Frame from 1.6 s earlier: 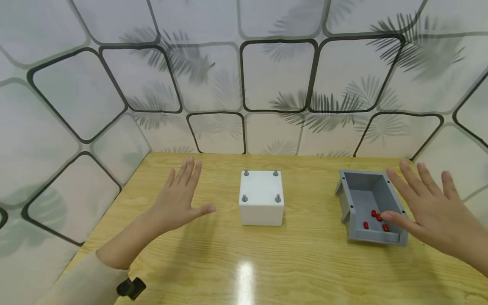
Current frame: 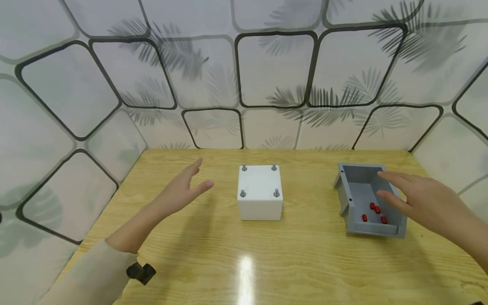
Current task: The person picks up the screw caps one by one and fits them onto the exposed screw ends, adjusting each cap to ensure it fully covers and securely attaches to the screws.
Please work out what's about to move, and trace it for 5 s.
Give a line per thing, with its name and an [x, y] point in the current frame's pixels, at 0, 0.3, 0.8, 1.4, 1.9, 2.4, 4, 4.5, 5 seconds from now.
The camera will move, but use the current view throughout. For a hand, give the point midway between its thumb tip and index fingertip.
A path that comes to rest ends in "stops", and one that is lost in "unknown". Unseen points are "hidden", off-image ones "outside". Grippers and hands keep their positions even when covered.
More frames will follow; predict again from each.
left hand: [207, 169] [210, 168] [208, 169] [211, 172] [217, 174] [222, 175] [233, 175] [235, 177] [239, 179]
right hand: [375, 185] [376, 188] [377, 190] [380, 196] [381, 200] [377, 202] [366, 201] unknown

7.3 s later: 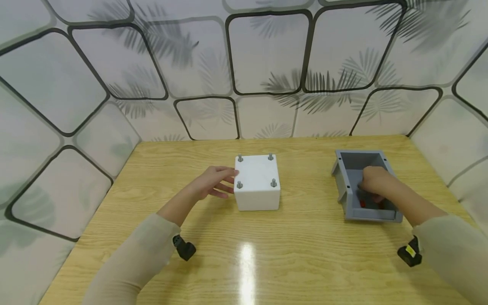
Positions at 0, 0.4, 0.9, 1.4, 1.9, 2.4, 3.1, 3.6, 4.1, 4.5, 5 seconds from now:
red screw cap: hidden hidden hidden hidden hidden hidden hidden [356, 159] [354, 155] [351, 151] [341, 148]
right hand: [364, 186] [362, 186] [362, 181] [364, 176] [363, 170] [360, 165] [354, 163] [355, 157] [355, 152] [351, 149] [342, 145]

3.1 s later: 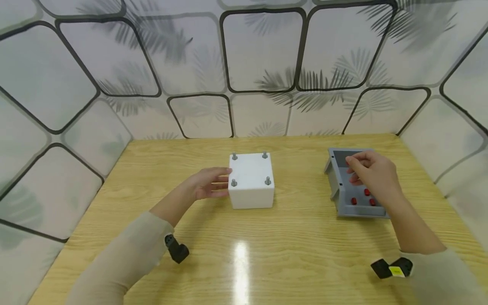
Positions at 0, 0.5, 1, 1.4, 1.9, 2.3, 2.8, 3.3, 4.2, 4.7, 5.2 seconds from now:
red screw cap: hidden [348, 156] [347, 152] [344, 148] [335, 145] [324, 145] [312, 144] [303, 136] [282, 132] [263, 135] [246, 140]
right hand: [347, 160] [348, 154] [348, 149] [344, 146] [335, 143] [324, 144] [312, 141] [302, 133] [280, 131] [262, 133] [246, 139]

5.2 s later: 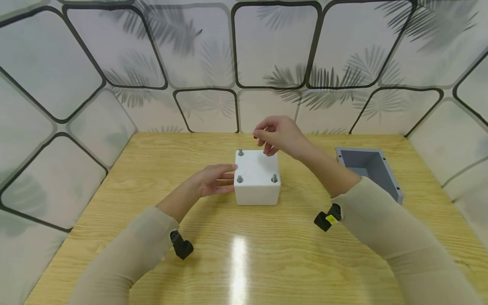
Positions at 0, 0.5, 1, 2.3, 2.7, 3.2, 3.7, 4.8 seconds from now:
red screw cap: [255, 137] [245, 139] [239, 145] [239, 154] stops
right hand: [254, 136] [243, 138] [237, 144] [237, 152] [238, 154] [240, 150] [239, 146] [251, 141]

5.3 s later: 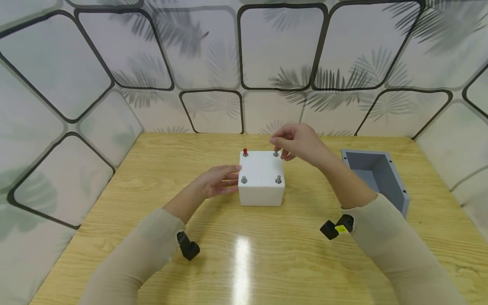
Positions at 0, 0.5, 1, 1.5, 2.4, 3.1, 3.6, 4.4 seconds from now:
right hand: [270, 142] [279, 150] [289, 153] [310, 155] [340, 157] [362, 160] [365, 165] [363, 195]

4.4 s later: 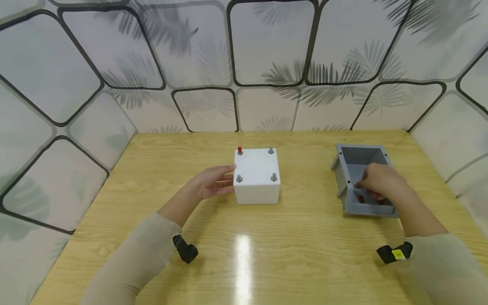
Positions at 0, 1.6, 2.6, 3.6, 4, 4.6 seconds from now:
red screw cap: [361, 199] hidden hidden hidden [358, 181] [362, 178]
right hand: [359, 190] [356, 193] [357, 193] [356, 187] [357, 182] [359, 176]

